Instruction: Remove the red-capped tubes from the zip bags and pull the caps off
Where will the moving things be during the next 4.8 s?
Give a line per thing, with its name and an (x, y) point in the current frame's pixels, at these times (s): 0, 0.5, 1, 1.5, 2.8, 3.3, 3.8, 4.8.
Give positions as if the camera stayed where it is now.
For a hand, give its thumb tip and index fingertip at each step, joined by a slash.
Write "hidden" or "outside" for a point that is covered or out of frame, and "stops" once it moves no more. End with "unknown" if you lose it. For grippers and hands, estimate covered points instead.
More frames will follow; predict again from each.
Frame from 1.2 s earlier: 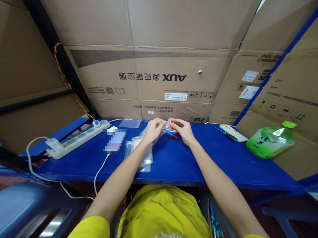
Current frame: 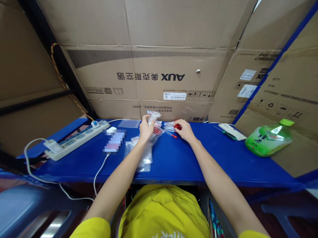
clear zip bag: (154, 118) (156, 119) (165, 124) (168, 124) (170, 128) (171, 131) (165, 137) (164, 137)
bunch of red-capped tubes: (171, 126) (172, 125) (176, 131) stops
left hand: (155, 120)/(151, 116) (158, 122)/(153, 116) (162, 123)/(161, 121) (166, 125)/(161, 121) (164, 123)/(163, 126) (166, 126)/(165, 125) (168, 124)/(167, 126) (169, 125)/(167, 126)
right hand: (175, 128)/(173, 127) (175, 130)/(174, 130) (172, 124)/(172, 120) (177, 121)/(177, 121) (178, 119)/(178, 119) (177, 120)/(177, 121) (168, 126)/(169, 126) (168, 127)/(169, 128)

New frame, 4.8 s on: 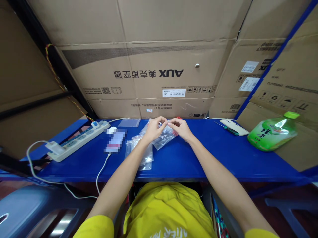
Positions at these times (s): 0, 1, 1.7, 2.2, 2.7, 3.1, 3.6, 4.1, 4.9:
clear zip bag: (163, 136) (164, 133) (164, 129) (165, 128) (146, 143) (139, 148) stops
clear zip bag: hidden hidden hidden hidden (152, 124) (152, 124) (152, 124) (157, 124) (169, 121)
bunch of red-capped tubes: hidden hidden hidden hidden (152, 124) (152, 124) (152, 124) (157, 124) (169, 124)
left hand: (168, 122)/(167, 124) (167, 121)/(167, 123) (166, 120)/(165, 122) (161, 114)/(162, 121) (136, 108)/(139, 108) (156, 147)/(151, 135) (147, 145)/(150, 139) (154, 122)/(154, 125) (170, 119)/(167, 125)
right hand: (167, 124)/(169, 125) (168, 124)/(169, 125) (169, 122)/(171, 123) (171, 120)/(174, 123) (150, 127)/(154, 129) (151, 132)/(152, 130) (160, 126)/(160, 127) (159, 124)/(156, 123) (168, 124)/(169, 118)

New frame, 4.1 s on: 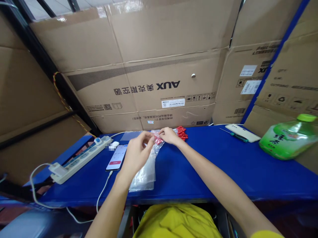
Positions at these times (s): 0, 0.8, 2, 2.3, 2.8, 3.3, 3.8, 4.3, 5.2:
clear zip bag: (157, 141) (166, 142) (172, 142) (171, 139) (170, 137) (167, 140) (167, 141) (163, 142) (164, 144)
bunch of red-capped tubes: (158, 139) (168, 140) (173, 135) (172, 135) (173, 134) (170, 135) (170, 135) (170, 134) (172, 136)
left hand: (154, 138)/(154, 140) (171, 130)/(169, 137) (171, 128)/(170, 132) (167, 127)/(168, 131) (176, 137)/(171, 125) (173, 137)/(169, 133) (173, 137)/(170, 133) (172, 133)/(170, 131) (173, 132)/(173, 134)
right hand: (161, 136)/(158, 135) (170, 136)/(170, 130) (176, 128)/(180, 132) (175, 129)/(180, 131) (178, 128)/(184, 127) (176, 134)/(174, 130) (175, 139)/(172, 131) (177, 134)/(174, 128) (174, 136)/(174, 131)

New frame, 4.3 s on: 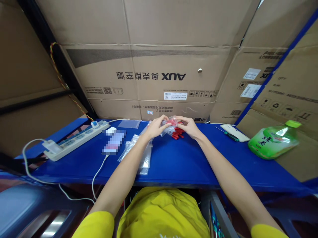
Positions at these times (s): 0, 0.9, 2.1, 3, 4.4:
clear zip bag: (168, 126) (168, 127) (165, 128) (157, 120) (166, 125)
bunch of red-capped tubes: (170, 124) (171, 126) (169, 126) (172, 126) (177, 132)
left hand: (171, 124)/(169, 122) (172, 123)/(171, 125) (168, 119)/(168, 119) (156, 116)/(155, 116) (167, 116)/(164, 116)

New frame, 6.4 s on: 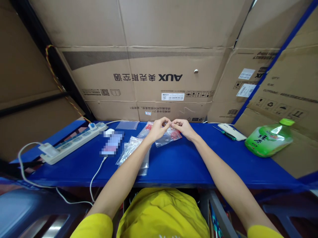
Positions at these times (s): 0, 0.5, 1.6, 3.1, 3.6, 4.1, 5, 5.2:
clear zip bag: (167, 136) (166, 133) (167, 133) (166, 132) (166, 132) (166, 131) (166, 127) (166, 127)
left hand: (172, 123)/(171, 126) (171, 121)/(170, 123) (172, 121)/(171, 124) (171, 120)/(171, 122) (171, 121)/(171, 122) (171, 120)/(171, 121) (165, 114)/(166, 118) (164, 114)/(164, 117)
right hand: (170, 125)/(172, 127) (170, 125)/(172, 125) (171, 123)/(172, 124) (170, 124)/(172, 124) (170, 123)/(172, 124) (171, 122)/(173, 123) (176, 118)/(176, 120) (176, 118)/(177, 120)

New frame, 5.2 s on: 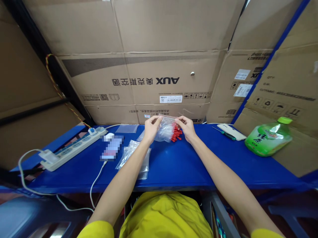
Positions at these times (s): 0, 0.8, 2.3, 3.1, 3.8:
clear zip bag: (165, 129) (135, 159) stops
zip bag of red-capped tubes: (146, 133) (146, 133) (153, 133) (155, 133) (163, 131)
left hand: (163, 117)/(163, 119) (129, 144)/(128, 140) (156, 125)/(156, 127) (163, 128)/(159, 124) (171, 133)/(166, 128)
right hand: (175, 120)/(176, 122) (168, 125)/(165, 128) (168, 130)/(164, 127) (166, 128)/(165, 127) (167, 127)/(168, 128)

